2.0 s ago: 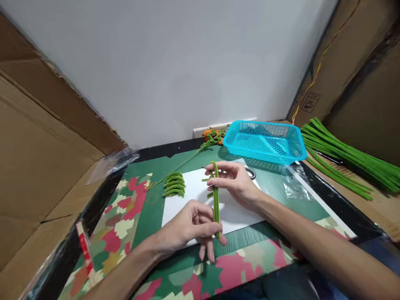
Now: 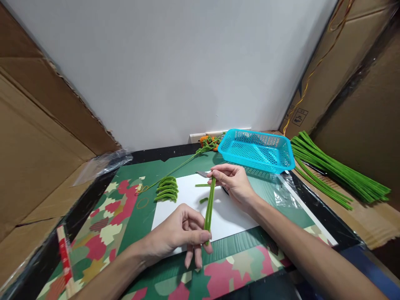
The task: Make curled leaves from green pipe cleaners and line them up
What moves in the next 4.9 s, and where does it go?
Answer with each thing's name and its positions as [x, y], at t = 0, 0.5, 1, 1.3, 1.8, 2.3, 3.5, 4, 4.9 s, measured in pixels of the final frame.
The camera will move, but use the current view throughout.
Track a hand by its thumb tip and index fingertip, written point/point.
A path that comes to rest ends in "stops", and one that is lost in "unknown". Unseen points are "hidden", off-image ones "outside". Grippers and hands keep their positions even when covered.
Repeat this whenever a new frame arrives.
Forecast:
green pipe cleaner: [209, 208] [212, 208] [213, 212] [214, 212] [214, 211] [215, 213] [205, 201] [206, 188] [197, 193]
left hand: [214, 237]/[210, 247] [213, 224]/[217, 225] [221, 230]/[219, 237] [222, 231]/[221, 237] [223, 236]/[222, 242] [226, 250]/[222, 248] [211, 208]/[214, 214] [201, 197]/[201, 202] [197, 189]/[196, 197]
right hand: [212, 172]/[212, 170] [213, 170]/[212, 169] [211, 174]/[210, 172] [211, 173]/[210, 173] [212, 172]/[208, 174] [214, 175]/[209, 176] [202, 184]/[197, 185] [203, 179]/[204, 186] [197, 199]/[198, 197]

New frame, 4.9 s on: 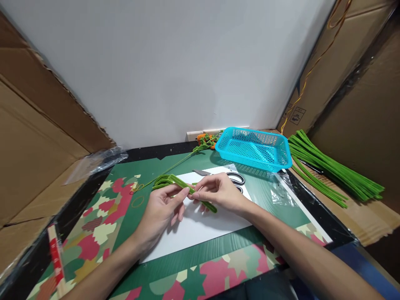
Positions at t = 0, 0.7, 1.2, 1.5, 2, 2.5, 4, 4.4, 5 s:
green pipe cleaner: [193, 193] [191, 194] [194, 200] [197, 195] [193, 202] [191, 219] [193, 185] [190, 189] [193, 190]
left hand: [193, 188]/[191, 196] [187, 186]/[186, 199] [191, 188]/[190, 194] [190, 188]/[192, 191] [192, 190]/[192, 195] [198, 199]/[201, 201] [190, 186]/[186, 188] [190, 187]/[187, 194] [190, 188]/[191, 200]
right hand: [192, 199]/[193, 196] [193, 193]/[195, 196] [190, 201]/[193, 194] [192, 194]/[193, 181] [191, 194]/[191, 186] [191, 195]/[194, 195] [202, 183]/[203, 184] [208, 186]/[197, 191] [209, 187]/[201, 190]

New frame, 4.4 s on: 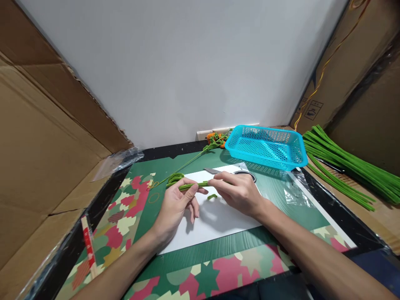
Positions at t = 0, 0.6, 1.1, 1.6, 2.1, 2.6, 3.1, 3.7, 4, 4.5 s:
green pipe cleaner: [202, 185] [204, 187] [204, 188] [201, 187] [202, 195] [204, 195] [206, 203] [205, 193] [205, 197] [202, 203]
left hand: [202, 184]/[199, 190] [202, 184]/[202, 195] [202, 186]/[198, 192] [201, 186]/[199, 193] [204, 196]/[202, 199] [207, 192]/[202, 200] [211, 202]/[209, 208] [208, 191]/[205, 196] [208, 197]/[205, 199] [198, 204]/[203, 203]
right hand: [219, 183]/[208, 187] [220, 183]/[212, 187] [210, 179]/[217, 185] [210, 188]/[209, 196] [209, 202]/[211, 208] [212, 195]/[215, 199] [212, 207]/[213, 209] [211, 193]/[206, 192] [214, 194]/[210, 198] [211, 201]/[204, 205]

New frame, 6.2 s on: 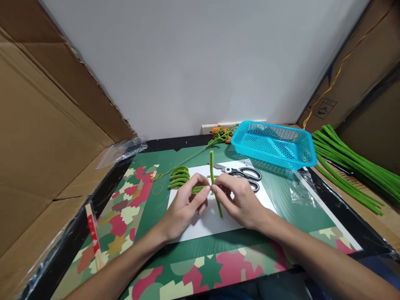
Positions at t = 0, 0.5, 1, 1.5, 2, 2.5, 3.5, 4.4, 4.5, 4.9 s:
green pipe cleaner: [211, 187] [218, 183] [216, 176] [212, 171] [208, 174] [210, 183] [216, 185] [208, 183] stops
left hand: [211, 187]/[209, 192] [207, 184]/[201, 193] [206, 178]/[203, 181] [201, 175]/[200, 181] [201, 176]/[203, 177] [208, 187]/[211, 190] [221, 198]/[226, 200] [216, 187]/[215, 194] [214, 184]/[213, 190] [212, 186]/[211, 195]
right hand: [215, 189]/[218, 197] [215, 179]/[223, 193] [216, 176]/[217, 181] [215, 172]/[216, 180] [210, 177]/[212, 187] [206, 192]/[208, 203] [211, 181]/[217, 189] [212, 179]/[213, 179] [214, 176]/[214, 175] [215, 176]/[213, 175]

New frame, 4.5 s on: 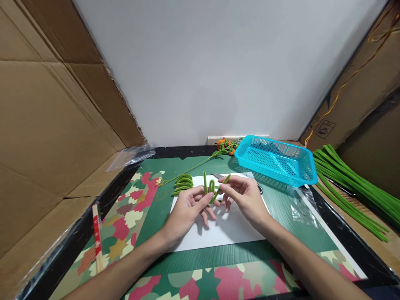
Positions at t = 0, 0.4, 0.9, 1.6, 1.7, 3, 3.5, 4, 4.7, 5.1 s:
green pipe cleaner: [212, 190] [213, 193] [211, 196] [210, 193] [210, 193] [211, 196] [210, 197] [212, 194] stops
left hand: [218, 193]/[216, 199] [216, 195]/[214, 205] [212, 192]/[208, 204] [210, 188]/[210, 196] [211, 188]/[210, 197] [220, 198]/[216, 203] [221, 200]/[217, 203] [216, 194]/[215, 201] [218, 200]/[218, 207] [218, 200]/[217, 206]
right hand: [219, 186]/[218, 185] [219, 186]/[217, 185] [217, 195]/[209, 199] [213, 195]/[214, 195] [213, 197]/[214, 196] [217, 196]/[215, 198] [217, 196]/[214, 199] [218, 196]/[216, 201] [219, 203]/[214, 207] [220, 201]/[214, 208]

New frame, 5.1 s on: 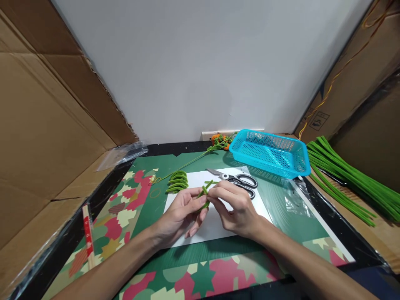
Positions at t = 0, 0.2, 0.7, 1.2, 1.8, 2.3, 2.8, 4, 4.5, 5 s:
green pipe cleaner: [206, 193] [205, 190] [205, 196] [201, 196] [196, 193] [194, 191] [197, 195] stops
left hand: [210, 196]/[210, 203] [211, 195]/[210, 202] [217, 201]/[212, 206] [212, 193]/[208, 201] [205, 188]/[203, 194] [206, 188]/[203, 195] [207, 190]/[206, 196] [208, 189]/[205, 197] [208, 190]/[207, 193] [209, 190]/[208, 194]
right hand: [213, 198]/[207, 204] [212, 195]/[208, 201] [216, 186]/[212, 187] [217, 186]/[210, 183] [209, 194]/[207, 198] [207, 196]/[208, 198] [207, 200]/[203, 190] [208, 202]/[205, 188] [214, 200]/[204, 177] [211, 203]/[202, 183]

